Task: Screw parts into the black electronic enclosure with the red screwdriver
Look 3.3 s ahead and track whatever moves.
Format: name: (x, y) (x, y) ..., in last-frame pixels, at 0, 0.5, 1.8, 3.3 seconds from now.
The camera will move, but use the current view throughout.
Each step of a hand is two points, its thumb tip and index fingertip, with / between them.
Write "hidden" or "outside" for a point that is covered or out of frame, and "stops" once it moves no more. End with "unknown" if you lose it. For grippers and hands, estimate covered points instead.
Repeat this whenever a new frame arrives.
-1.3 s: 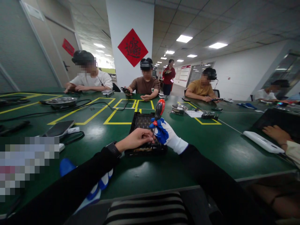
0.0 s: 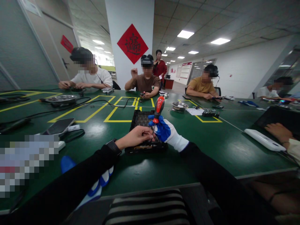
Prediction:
red and black screwdriver: (159, 108) (160, 110) (159, 109) (121, 119)
left hand: (154, 137)/(154, 139) (154, 137)/(154, 139) (154, 137)/(155, 139) (121, 127)/(121, 130)
right hand: (159, 116)/(152, 117) (158, 118)/(154, 118) (159, 116)/(153, 117) (159, 128)/(160, 130)

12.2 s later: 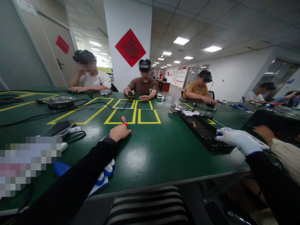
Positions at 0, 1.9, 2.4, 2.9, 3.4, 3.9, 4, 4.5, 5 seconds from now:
red and black screwdriver: (125, 121) (125, 121) (124, 121) (126, 121) (126, 121) (131, 120) (131, 118) (131, 117) (130, 121)
black electronic enclosure: (204, 130) (205, 130) (205, 130) (178, 130) (148, 131) stops
left hand: (130, 131)/(126, 137) (130, 130)/(126, 137) (130, 130)/(126, 136) (130, 131)/(127, 137) (129, 130)/(125, 132) (132, 126)/(130, 133) (132, 124)/(131, 131) (132, 125)/(129, 131) (133, 129)/(129, 134)
right hand: (216, 137)/(215, 133) (216, 137)/(216, 135) (212, 122)/(214, 121) unknown

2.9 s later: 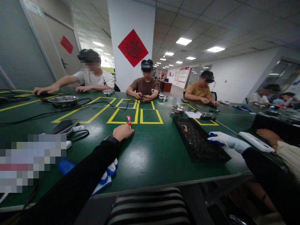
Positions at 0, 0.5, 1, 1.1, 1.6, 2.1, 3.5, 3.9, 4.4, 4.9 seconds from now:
red and black screwdriver: (129, 121) (129, 121) (135, 120) (134, 118) (134, 118) (134, 121) (132, 97) (160, 120) (170, 126) (167, 130)
black electronic enclosure: (181, 132) (151, 131) (152, 132) (151, 132) (151, 132) (151, 131) (150, 134) stops
left hand: (134, 131)/(130, 137) (132, 130)/(128, 132) (135, 126)/(133, 133) (135, 124)/(134, 131) (135, 125)/(132, 131) (137, 129)/(133, 134) (132, 115)/(129, 116) (144, 124)/(143, 121) (135, 121)/(131, 124) (136, 119)/(134, 128)

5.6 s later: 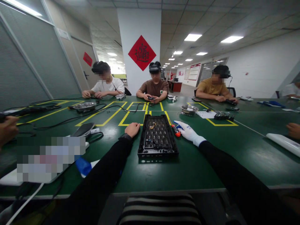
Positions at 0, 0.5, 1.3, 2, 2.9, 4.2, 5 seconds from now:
loose white and blue work glove: (91, 166) (93, 164) (158, 177) (190, 168) stops
left hand: (140, 124)/(139, 129) (142, 125)/(140, 129) (139, 122)/(140, 129) (145, 122)/(141, 131) (144, 122)/(142, 130) (146, 125)/(142, 128) (146, 128)/(151, 122)
right hand: (180, 127)/(176, 120) outside/(107, 189) (182, 191)/(173, 183) (242, 170)/(228, 153) (177, 105)/(175, 100) (151, 132)/(153, 126) (153, 131)/(152, 125)

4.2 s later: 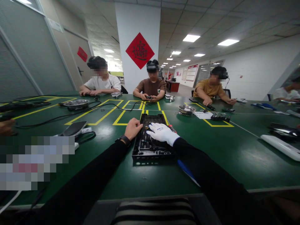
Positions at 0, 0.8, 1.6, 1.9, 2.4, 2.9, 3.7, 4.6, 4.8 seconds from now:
small component with yellow wires: (147, 128) (147, 128) (146, 123) (146, 125) (147, 127) (147, 122) (149, 125) (149, 128) (147, 134)
left hand: (142, 125)/(138, 129) (142, 128)/(148, 122) (146, 125)/(146, 123) (147, 127)/(147, 124) (148, 127)/(147, 125) (144, 121)/(146, 120) (149, 127)/(148, 120) (142, 126)/(143, 117) (141, 127)/(143, 118)
right hand: (147, 133)/(149, 126) (150, 132)/(148, 126) (155, 122)/(153, 114) (152, 127)/(149, 119) (153, 128)/(151, 126) (153, 126)/(148, 120) (155, 125)/(149, 117) (154, 126)/(153, 116) (152, 130)/(149, 126)

